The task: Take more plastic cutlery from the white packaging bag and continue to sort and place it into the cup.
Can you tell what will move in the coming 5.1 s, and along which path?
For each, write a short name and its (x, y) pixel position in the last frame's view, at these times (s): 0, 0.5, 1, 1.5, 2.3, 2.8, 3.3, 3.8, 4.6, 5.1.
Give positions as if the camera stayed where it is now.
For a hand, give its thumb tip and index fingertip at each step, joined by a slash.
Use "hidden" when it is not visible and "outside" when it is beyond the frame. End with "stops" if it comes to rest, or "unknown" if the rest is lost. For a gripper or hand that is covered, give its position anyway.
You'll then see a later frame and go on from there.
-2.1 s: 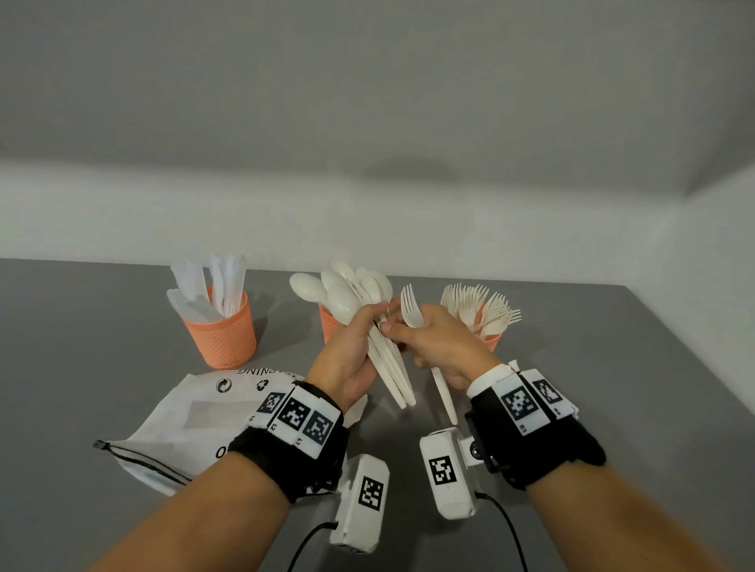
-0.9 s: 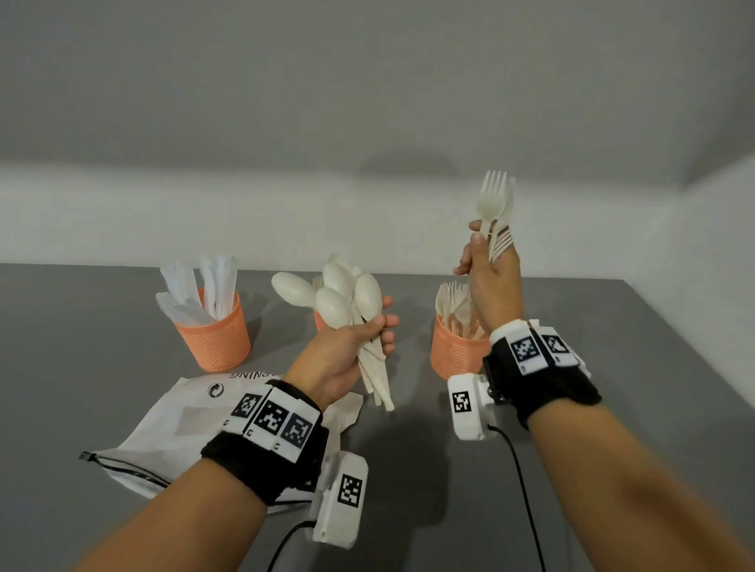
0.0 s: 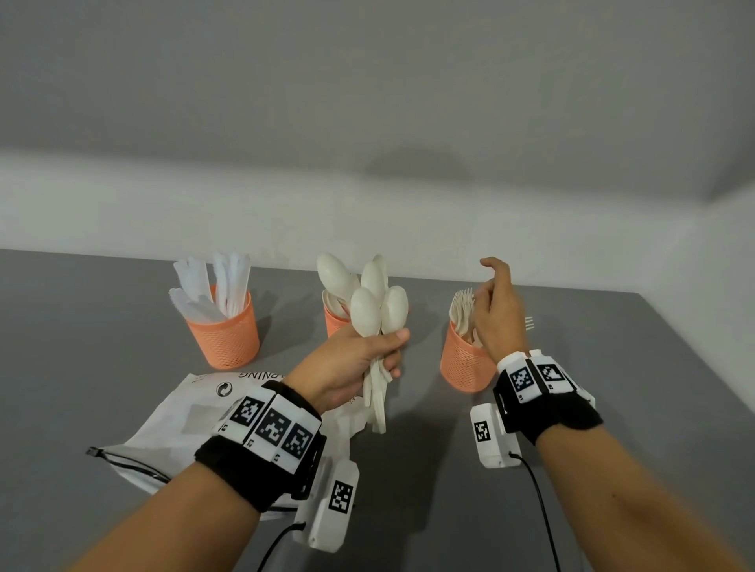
white packaging bag: (191, 427) (191, 427) (191, 427) (191, 427) (191, 427) (203, 452) (234, 462) (190, 462) (176, 472) (197, 479)
bunch of white plastic spoons: (375, 336) (406, 296) (382, 268) hidden hidden hidden hidden hidden hidden hidden
bunch of mixed plastic cutlery: hidden hidden hidden hidden hidden hidden hidden (258, 422) (272, 397) (342, 352)
left hand: (410, 332)/(415, 321) (426, 334)/(427, 295) (374, 333)/(356, 282) unknown
right hand: (489, 290)/(481, 263) (367, 302)/(399, 270) (366, 260)/(371, 245) unknown

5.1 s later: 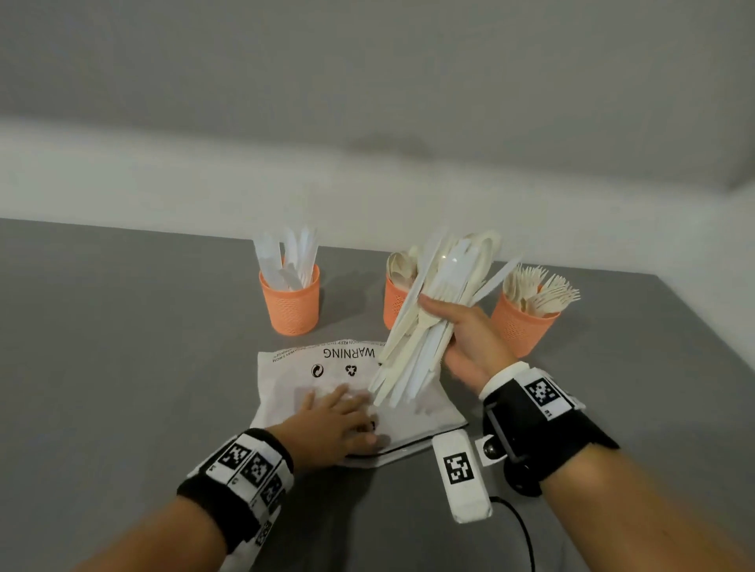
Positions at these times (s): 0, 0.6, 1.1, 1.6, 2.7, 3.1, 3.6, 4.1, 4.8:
bunch of mixed plastic cutlery: (434, 313) (385, 331) (369, 318) (334, 296) (291, 295) (300, 294) (318, 290) (321, 288) (279, 275)
few white plastic knives: hidden hidden (428, 281) (400, 324) (433, 293) (365, 322) (368, 331) (384, 328) (385, 323)
left hand: (372, 441)/(377, 422) (409, 336)/(411, 306) (396, 314)/(405, 305) (358, 296)/(364, 295) (311, 282)/(310, 275) (329, 284)/(311, 272) (336, 281)/(350, 279) (334, 273)/(353, 274) (303, 271)/(307, 268)
right hand: (416, 300)/(410, 283) (380, 271)/(358, 284) (397, 267)/(375, 291) (368, 333)/(373, 336) (431, 265)/(418, 268) (337, 337)/(345, 333) (338, 312)/(320, 317) (356, 321)/(355, 334) (376, 327)/(368, 328)

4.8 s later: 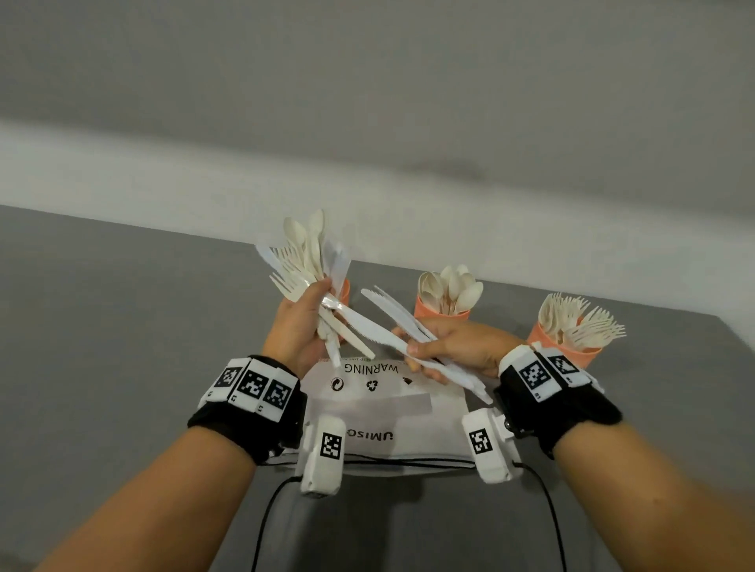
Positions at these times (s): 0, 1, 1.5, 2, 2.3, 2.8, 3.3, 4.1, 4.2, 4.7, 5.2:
bunch of mixed plastic cutlery: (311, 287) (259, 262) (270, 262) (298, 264) (323, 278) (318, 286) (285, 280) (321, 265) (327, 263) (361, 276) (365, 276)
few white plastic knives: (410, 342) (362, 191) (328, 265) hidden hidden hidden hidden hidden hidden hidden hidden
white plastic knife: (269, 256) (221, 226) (236, 224) (271, 238) (292, 250) (310, 231) (332, 263) hidden hidden hidden hidden
white plastic knife: hidden hidden hidden hidden hidden hidden hidden (343, 318) (348, 318) (379, 325) (388, 318)
few white plastic forks: hidden hidden hidden hidden hidden hidden hidden hidden hidden (387, 273) (404, 276)
left hand: (334, 284)/(339, 281) (279, 263)/(279, 278) (289, 267)/(301, 278) (320, 279)/(317, 290) (353, 302)/(348, 295) (339, 302)/(330, 302) (312, 288)/(308, 297) (315, 242)/(360, 248) (325, 251)/(360, 253) (372, 260)/(386, 255) (385, 280)/(396, 267)
right hand: (401, 345)/(393, 346) (344, 206)/(346, 202) (322, 245)/(324, 247) (306, 196)/(341, 172) (304, 244)/(311, 221) (320, 169)/(316, 176) (340, 240)/(337, 247) (338, 274)/(336, 281) (345, 273)/(345, 281) (375, 282)/(366, 284) (390, 279)/(376, 268)

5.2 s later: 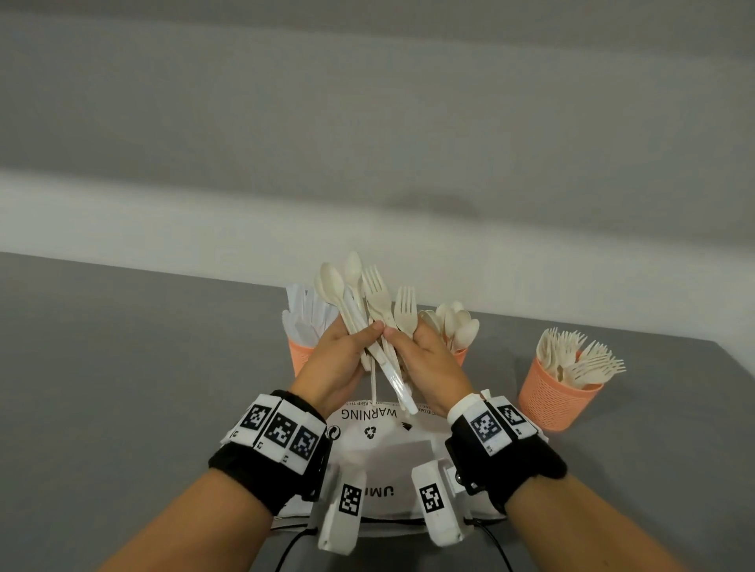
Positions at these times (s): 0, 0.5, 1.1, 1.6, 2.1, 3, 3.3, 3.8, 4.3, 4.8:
bunch of mixed plastic cutlery: (360, 321) (355, 320) (328, 319) (285, 310) (264, 302) (430, 324) (447, 331) (504, 308) (494, 289) hidden
white plastic knife: (385, 363) (380, 369) (337, 375) (314, 350) hidden hidden hidden hidden hidden hidden
few white plastic forks: (399, 321) (404, 326) (358, 306) (333, 296) (348, 287) (656, 299) (599, 339) hidden hidden hidden
left hand: (380, 325)/(390, 310) (379, 323)/(389, 317) (348, 325)/(369, 310) (301, 312)/(320, 308) (274, 297)/(287, 310) (446, 322)/(453, 332) (462, 328)/(468, 338) (509, 343)/(515, 318) (448, 372)/(407, 304) (459, 362)/(417, 303)
right hand: (385, 324)/(371, 313) (375, 323)/(370, 329) (338, 306)/(342, 301) (311, 304)/(307, 306) (331, 296)/(335, 302) (632, 288)/(634, 285) (579, 318)/(594, 300) (476, 311)/(494, 279) (477, 282)/(495, 269) (462, 288)/(440, 284)

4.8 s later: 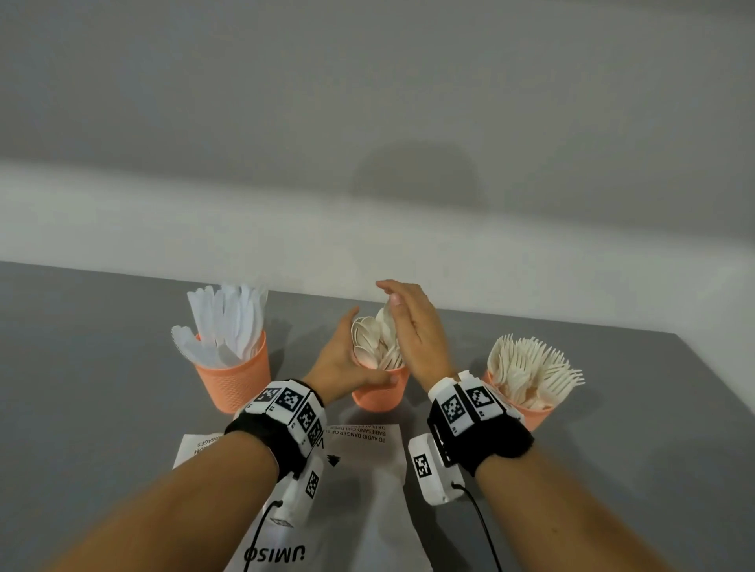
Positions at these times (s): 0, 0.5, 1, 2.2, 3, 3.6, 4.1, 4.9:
white packaging bag: (340, 501) (340, 501) (298, 442) (354, 424) (366, 426) (355, 422) (354, 483) (354, 483)
bunch of mixed plastic cutlery: hidden hidden hidden (253, 485) (279, 494) (305, 514) (371, 484) (329, 452)
left hand: (398, 378)/(356, 307) (377, 374)/(351, 327) (255, 555)/(262, 518) (182, 524)/(227, 423) (221, 500)/(219, 489) (173, 471)/(237, 445) (337, 560)/(325, 505) (367, 496)/(386, 475)
right hand: (397, 295)/(374, 287) (370, 328)/(364, 306) (349, 491)/(345, 488) (276, 529)/(283, 487) (282, 551)/(277, 493) outside/(293, 524) (319, 501)/(325, 477) (291, 448)/(292, 453)

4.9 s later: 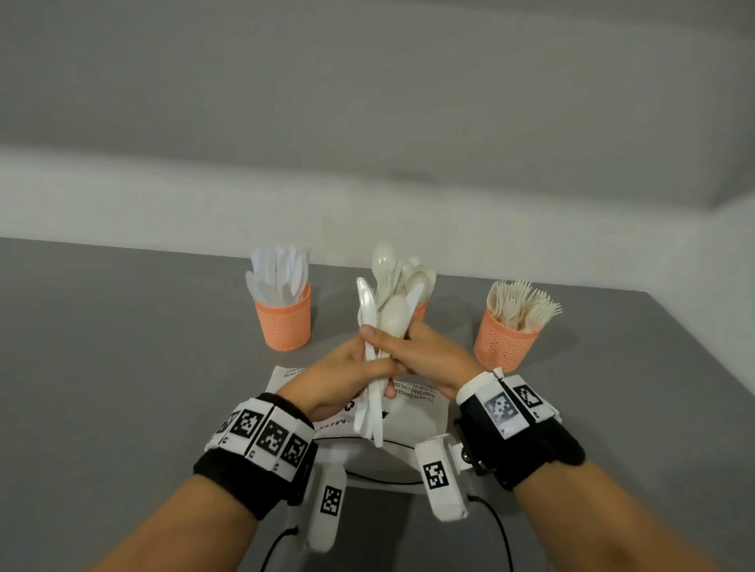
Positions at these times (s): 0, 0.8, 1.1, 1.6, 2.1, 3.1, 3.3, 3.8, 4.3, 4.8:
bunch of mixed plastic cutlery: (381, 336) (380, 300) (384, 302) (361, 295) (335, 284) (230, 250) (230, 252) (237, 245) (239, 261) (225, 265)
few white plastic knives: hidden hidden (404, 323) (416, 305) (372, 293) (282, 260) hidden hidden hidden hidden
white plastic knife: hidden (373, 300) (371, 309) (354, 307) (322, 290) (229, 280) (230, 280) (243, 297) (312, 211) hidden
left hand: (408, 365)/(419, 354) (406, 314)/(422, 311) (407, 319)/(430, 299) (385, 306)/(400, 303) (355, 294)/(370, 284) (252, 242)/(262, 251) (250, 243)/(265, 244) (275, 268)/(268, 232) (260, 263)/(265, 257) (254, 254)/(258, 255)
right hand: (358, 327)/(355, 338) (392, 294)/(397, 281) (392, 299)/(391, 297) (398, 260)/(392, 270) (349, 273)/(342, 280) (266, 237)/(268, 249) (253, 262)/(254, 253) (235, 236)/(247, 236) (346, 161)/(338, 173) (294, 247)/(290, 236)

